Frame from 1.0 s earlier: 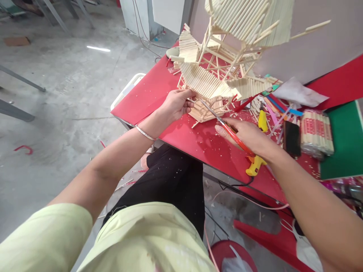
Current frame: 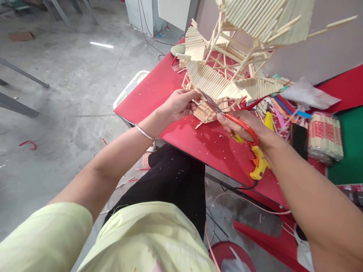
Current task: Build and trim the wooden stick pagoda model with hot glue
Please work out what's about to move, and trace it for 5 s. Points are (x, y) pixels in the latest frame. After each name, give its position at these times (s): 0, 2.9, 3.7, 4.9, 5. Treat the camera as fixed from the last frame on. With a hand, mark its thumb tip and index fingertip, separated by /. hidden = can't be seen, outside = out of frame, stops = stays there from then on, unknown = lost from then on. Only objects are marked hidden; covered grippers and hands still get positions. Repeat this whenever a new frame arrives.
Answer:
scissors with red and yellow handles: (223, 116) (221, 116) (217, 113) (209, 116) (208, 117)
short wooden stick: (196, 103) (194, 99) (193, 101) (185, 110) (184, 111)
left hand: (206, 93)/(201, 96) (201, 93)/(195, 94) (196, 97)/(191, 98) (191, 107)/(189, 110) (191, 115)/(185, 118)
right hand: (214, 116)/(232, 130) (216, 108)/(213, 124) (206, 109)/(217, 126) (204, 105)/(202, 124) (203, 111)/(203, 130)

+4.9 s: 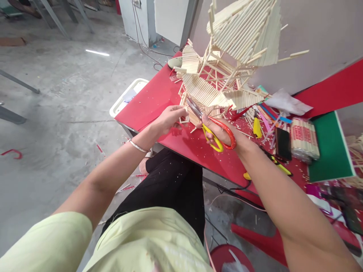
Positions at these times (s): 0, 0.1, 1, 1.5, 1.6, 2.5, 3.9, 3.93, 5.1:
scissors with red and yellow handles: (206, 123) (206, 124) (209, 149) (198, 138) (198, 138) (198, 138) (213, 150) (213, 150) (225, 176)
short wooden stick: (183, 117) (182, 118) (190, 105) (191, 106) (192, 110) (188, 105) (204, 138) (205, 137) (221, 146)
left hand: (189, 115)/(187, 117) (189, 122)/(183, 125) (195, 105)/(194, 110) (195, 100)/(193, 106) (195, 100)/(193, 106) (187, 88)/(185, 103) (199, 148)/(195, 147) (199, 148)/(195, 147) (205, 158)/(205, 161)
right hand: (201, 113)/(199, 129) (200, 119)/(200, 135) (221, 160)/(224, 153) (206, 133)/(208, 129) (198, 122)/(204, 118) (190, 112)/(186, 124) (217, 164)/(219, 148) (217, 164)/(219, 147) (216, 176)/(224, 161)

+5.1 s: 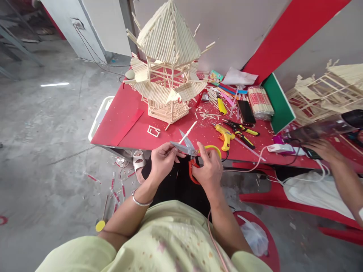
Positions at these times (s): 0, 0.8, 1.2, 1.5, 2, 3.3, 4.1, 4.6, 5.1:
scissors with red and yellow handles: (196, 154) (203, 142) (188, 136) stops
short wooden stick: (188, 133) (174, 126) (187, 136) (175, 142) (172, 142) (171, 143) (170, 141) (170, 140) (177, 134)
left hand: (179, 146)/(181, 149) (176, 142)/(174, 140) (182, 149)/(181, 152) (167, 137)/(166, 139) (171, 140)/(171, 141) (170, 141)/(170, 143) (169, 140)/(168, 143) (170, 137)/(164, 150) (179, 138)/(179, 138)
right hand: (197, 158)/(198, 143) (195, 148)/(207, 138) (190, 134)/(188, 130) (182, 142)/(182, 142) (176, 150)/(173, 154) (175, 153)/(174, 153) (174, 149)/(171, 159) (177, 150)/(175, 150) (181, 146)/(178, 143)

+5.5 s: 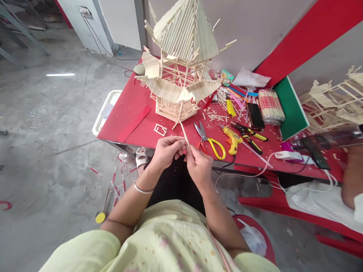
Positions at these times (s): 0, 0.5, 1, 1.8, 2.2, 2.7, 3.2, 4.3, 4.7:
short wooden stick: (185, 136) (184, 136) (185, 135) (190, 154) (189, 153) (192, 152) (192, 148) (190, 152) (190, 148)
left hand: (187, 140)/(186, 142) (186, 140)/(184, 142) (183, 138)/(183, 145) (195, 152)/(187, 158) (192, 148)/(192, 152) (189, 144)/(185, 154) (191, 151)/(189, 158) (192, 151)/(187, 157) (191, 147)/(189, 153)
right hand: (187, 148)/(183, 148) (187, 149)/(184, 146) (187, 144)/(183, 152) (191, 133)/(187, 140) (195, 130)/(191, 137) (198, 131)/(193, 137) (195, 132)/(193, 138) (195, 134)/(192, 139) (198, 126)/(191, 133)

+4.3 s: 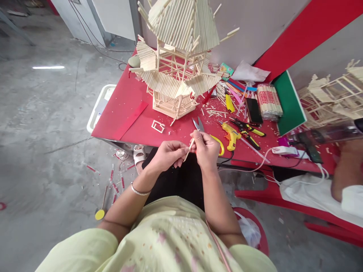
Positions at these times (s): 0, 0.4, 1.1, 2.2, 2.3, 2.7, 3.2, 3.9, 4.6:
short wooden stick: (189, 150) (189, 145) (198, 142) (164, 108) (163, 107) (165, 118) (168, 118) (163, 117) (161, 114)
yellow hot glue gun: (231, 134) (231, 134) (231, 134) (227, 123) (216, 122) (201, 111) (201, 111) (202, 115) (201, 128)
left hand: (191, 148)/(186, 154) (190, 144)/(187, 150) (202, 140)/(197, 141) (167, 102)/(163, 108) (166, 102)/(163, 109) (169, 114)/(168, 121) (173, 116)/(171, 124) (167, 113)/(165, 120) (160, 106)/(158, 113)
right hand: (195, 131)/(191, 135) (197, 123)/(190, 130) (199, 124)/(194, 133) (218, 136)/(221, 133) (204, 131)/(213, 129) (188, 120)/(198, 119) (193, 122)/(199, 121) (194, 126)/(199, 126) (195, 136)/(201, 139)

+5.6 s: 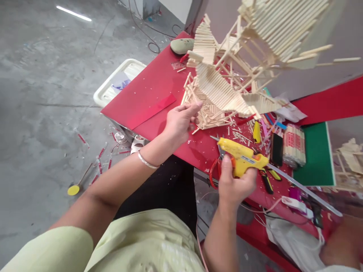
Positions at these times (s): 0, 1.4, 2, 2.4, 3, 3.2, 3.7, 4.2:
short wooden stick: (196, 102) (200, 98) (200, 96) (203, 98) (206, 97) stops
yellow hot glue gun: (242, 156) (250, 154) (248, 153) (246, 153) (245, 152) (249, 149) (244, 137) (242, 136)
left hand: (209, 100)/(195, 110) (210, 98)/(202, 109) (209, 98)/(203, 107) (206, 95)/(201, 102) (210, 95)/(207, 101) stops
right hand: (225, 156)/(234, 164) (232, 155)/(239, 159) (230, 154)/(238, 159) (231, 156)/(237, 160) (231, 154)/(237, 157) (234, 149)/(242, 153) (232, 138)/(248, 140) (229, 137)/(245, 141)

